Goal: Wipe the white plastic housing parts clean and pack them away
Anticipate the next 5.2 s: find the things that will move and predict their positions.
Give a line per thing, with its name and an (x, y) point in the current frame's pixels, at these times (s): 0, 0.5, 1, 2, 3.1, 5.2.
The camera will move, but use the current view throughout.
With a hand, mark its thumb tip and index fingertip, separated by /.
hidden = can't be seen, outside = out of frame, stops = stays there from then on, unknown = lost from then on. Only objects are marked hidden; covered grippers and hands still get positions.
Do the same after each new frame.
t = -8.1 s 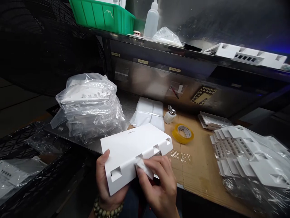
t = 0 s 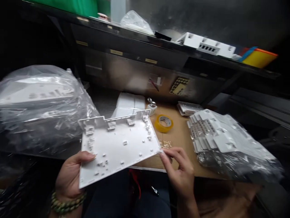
white plastic housing: (119, 147) (113, 151) (119, 160) (125, 154) (130, 152) outside
small white wiping pad: (161, 153) (162, 150) (161, 125) (126, 133) hidden (165, 121)
left hand: (96, 154)/(105, 138) (92, 164)/(88, 136) (97, 175)/(94, 145) (131, 159)/(128, 135) (102, 154)/(121, 135) outside
right hand: (165, 153)/(163, 151) (168, 151)/(165, 149) (165, 126)/(162, 124) (131, 136)/(126, 132) (163, 120)/(168, 120) unknown

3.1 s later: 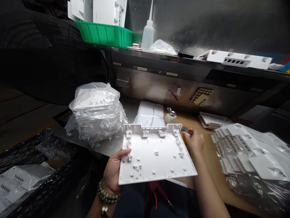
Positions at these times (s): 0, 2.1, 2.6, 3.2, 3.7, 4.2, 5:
white plastic housing: (155, 154) (73, 207) (79, 200) (61, 206) (158, 187) (218, 174) (201, 169)
red air blow gun: (154, 188) hidden hidden (147, 196) (149, 192) (152, 187) (152, 187)
clear plastic bag: hidden hidden hidden hidden hidden (154, 115) (156, 121)
left hand: (134, 151)/(147, 139) (74, 207)/(77, 204) (79, 210)/(73, 203) outside/(58, 214) (143, 166)/(143, 158) (153, 127)/(154, 125) (162, 120)/(155, 117)

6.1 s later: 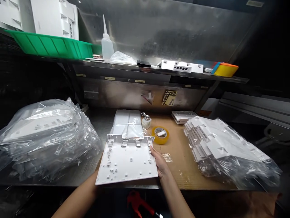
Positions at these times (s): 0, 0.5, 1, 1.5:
white plastic housing: (128, 160) (136, 153) (154, 147) (158, 159)
right hand: (150, 147)/(147, 146) (152, 146)/(148, 144) (171, 149)/(166, 146) (168, 178)/(173, 167)

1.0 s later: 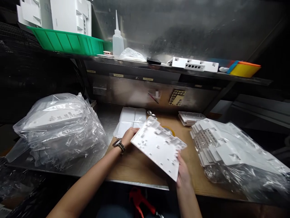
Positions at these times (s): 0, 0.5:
white plastic housing: (159, 147) (162, 159)
left hand: (145, 134)/(145, 131) (147, 129)/(153, 123)
right hand: (176, 151)/(171, 146) (173, 180)/(178, 169)

